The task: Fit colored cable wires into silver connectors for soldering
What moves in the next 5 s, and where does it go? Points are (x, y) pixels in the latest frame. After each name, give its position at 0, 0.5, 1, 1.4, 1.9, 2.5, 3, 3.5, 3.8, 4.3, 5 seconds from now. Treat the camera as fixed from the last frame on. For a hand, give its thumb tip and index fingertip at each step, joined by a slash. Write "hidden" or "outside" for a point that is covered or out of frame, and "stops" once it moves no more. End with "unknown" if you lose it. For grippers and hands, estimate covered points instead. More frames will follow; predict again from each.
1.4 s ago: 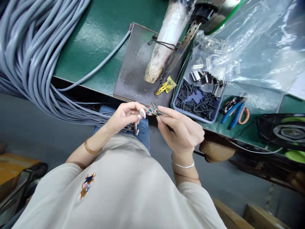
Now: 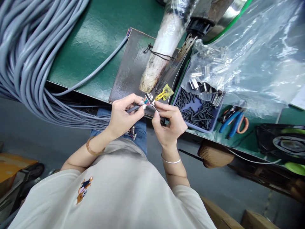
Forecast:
grey cable with silver connector: (146, 102) (146, 103) (147, 103) (148, 102) (147, 107) (146, 129) (141, 133) (143, 133) (141, 133) (144, 120) (147, 121)
thin solder wire: hidden hidden hidden hidden hidden (159, 109) (172, 117) (175, 113) (168, 120) (198, 97) (165, 98)
left hand: (143, 108)/(143, 108) (142, 109)/(142, 109) (143, 108)/(143, 109) (143, 107)/(143, 109) (144, 113)/(142, 114) (145, 134)/(141, 136) (141, 139)/(134, 141) (138, 135)/(144, 134) (137, 137)/(141, 138) (146, 124)/(142, 122) (150, 125)/(144, 122)
right hand: (155, 113)/(156, 117) (154, 112)/(156, 117) (153, 111)/(153, 114) (152, 110)/(153, 112) (155, 113)/(156, 115) (154, 125)/(155, 126) (160, 132)/(159, 133) (155, 130)/(154, 130) (144, 139)/(144, 139) (191, 105)/(194, 108) (154, 117)/(153, 121)

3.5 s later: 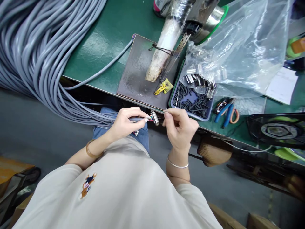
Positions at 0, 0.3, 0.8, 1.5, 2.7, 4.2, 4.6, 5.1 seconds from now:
grey cable with silver connector: (150, 119) (149, 119) (152, 106) (154, 106) (152, 107) (153, 88) (155, 86) (155, 85)
thin solder wire: (178, 97) (172, 105) (194, 90) (168, 86) (168, 88) (169, 81) (168, 82) hidden
left hand: (145, 120)/(151, 120) (144, 123)/(148, 124) (152, 109)/(148, 109) (157, 110)/(150, 110) (156, 115)/(151, 116) (154, 95)/(147, 95) (153, 94)/(147, 93) (155, 93)/(147, 93)
right hand: (161, 113)/(159, 115) (151, 123)/(150, 124) (189, 97)/(192, 100) (159, 103)/(158, 107) (159, 104)/(155, 101) (161, 101)/(164, 104) (161, 100)/(164, 101) (160, 98)/(162, 99)

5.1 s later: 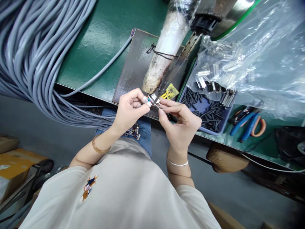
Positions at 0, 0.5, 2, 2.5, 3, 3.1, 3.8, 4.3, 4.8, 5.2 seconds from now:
grey cable with silver connector: (150, 100) (149, 100) (137, 138) (127, 144) (127, 144) hidden hidden hidden hidden hidden
grey cable with colored wire ends: (128, 41) (128, 41) (128, 41) (128, 41) (124, 96) (137, 145) (143, 119) (142, 120) (137, 117) (140, 120)
thin solder wire: hidden hidden hidden hidden (208, 135) (206, 133) (172, 103) (170, 105) (170, 101) (168, 102)
left hand: (153, 105)/(143, 105) (154, 105)/(144, 105) (134, 140)/(138, 142) (111, 73)/(103, 66) (121, 108)/(119, 102) (134, 153)/(136, 143) (150, 124)/(145, 118) (147, 124)/(143, 122) (143, 120)/(138, 116) (146, 125)/(141, 119)
right hand: (159, 111)/(160, 113) (157, 108)/(154, 109) unknown

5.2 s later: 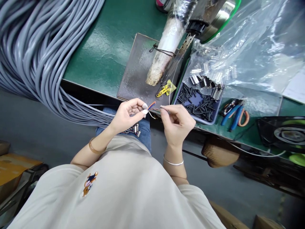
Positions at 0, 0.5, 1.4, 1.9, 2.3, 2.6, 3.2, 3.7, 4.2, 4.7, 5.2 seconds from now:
grey cable with colored wire ends: (145, 111) (143, 107) (143, 110) (142, 109) (141, 108) (141, 108) (144, 112) (145, 113) (146, 115) (147, 117) (144, 116)
thin solder wire: (170, 93) (166, 93) (164, 95) (164, 96) (165, 96) (164, 96) (164, 95) (163, 95) stops
left hand: (151, 114)/(145, 110) (150, 107)/(145, 114) (150, 110)/(143, 117) (147, 108)/(142, 114) (147, 108)/(142, 114) (145, 108)/(141, 115) (150, 112)/(141, 118) (151, 113)/(144, 117) (152, 116)/(145, 120) (151, 118)/(148, 121) (150, 116)/(145, 121)
right hand: (162, 109)/(159, 109) (153, 109)/(150, 107) (150, 110)/(149, 112) (149, 110)/(146, 112) (153, 111)/(150, 103) (150, 111)/(149, 110) (149, 110)/(150, 112) (150, 111)/(150, 114) (151, 112)/(150, 113) (151, 115)/(150, 115) (149, 115)/(150, 116)

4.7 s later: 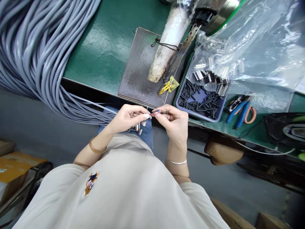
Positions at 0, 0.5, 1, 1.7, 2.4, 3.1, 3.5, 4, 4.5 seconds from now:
grey cable with colored wire ends: (148, 115) (146, 114) (147, 115) (149, 122) (149, 122) (150, 114) (148, 112) (148, 111) (150, 113)
thin solder wire: (167, 95) (166, 95) (167, 95) (169, 103) (169, 99) (166, 98) (167, 96) stops
left hand: (153, 116)/(149, 119) (151, 114)/(147, 119) (152, 116)/(147, 120) (151, 123)/(154, 123) (154, 125)/(146, 127) (153, 113)/(148, 117) (151, 112)/(146, 116) (150, 110)/(145, 114) (152, 115)/(151, 116)
right hand: (153, 112)/(152, 113) (151, 113)/(152, 114) (152, 114)/(152, 114) (155, 124)/(153, 122) (154, 118)/(154, 121) (158, 111)/(156, 119) (154, 111)/(151, 113) (155, 112)/(154, 111) (155, 112)/(157, 118)

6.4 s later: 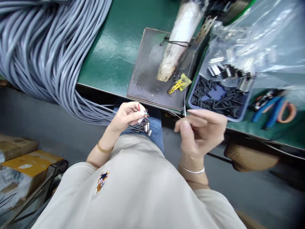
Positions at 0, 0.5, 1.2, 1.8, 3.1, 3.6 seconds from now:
grey cable with colored wire ends: (142, 114) (152, 152) (153, 107) (159, 104) (165, 95) (164, 96)
silver connector: hidden hidden (223, 88) (174, 101) (173, 94) (173, 95)
thin solder wire: (185, 104) (229, 80) (206, 63) (190, 72) (190, 80) (190, 80)
left hand: (146, 113)/(141, 116) (161, 167)/(153, 170) (160, 108)/(149, 108) (168, 106)/(157, 108) (170, 96)/(158, 101) (169, 97)/(157, 101)
right hand: (179, 122)/(180, 108) (232, 98)/(235, 102) (225, 92)/(234, 96) (178, 108)/(179, 110) (175, 102)/(175, 105) (175, 104)/(175, 107)

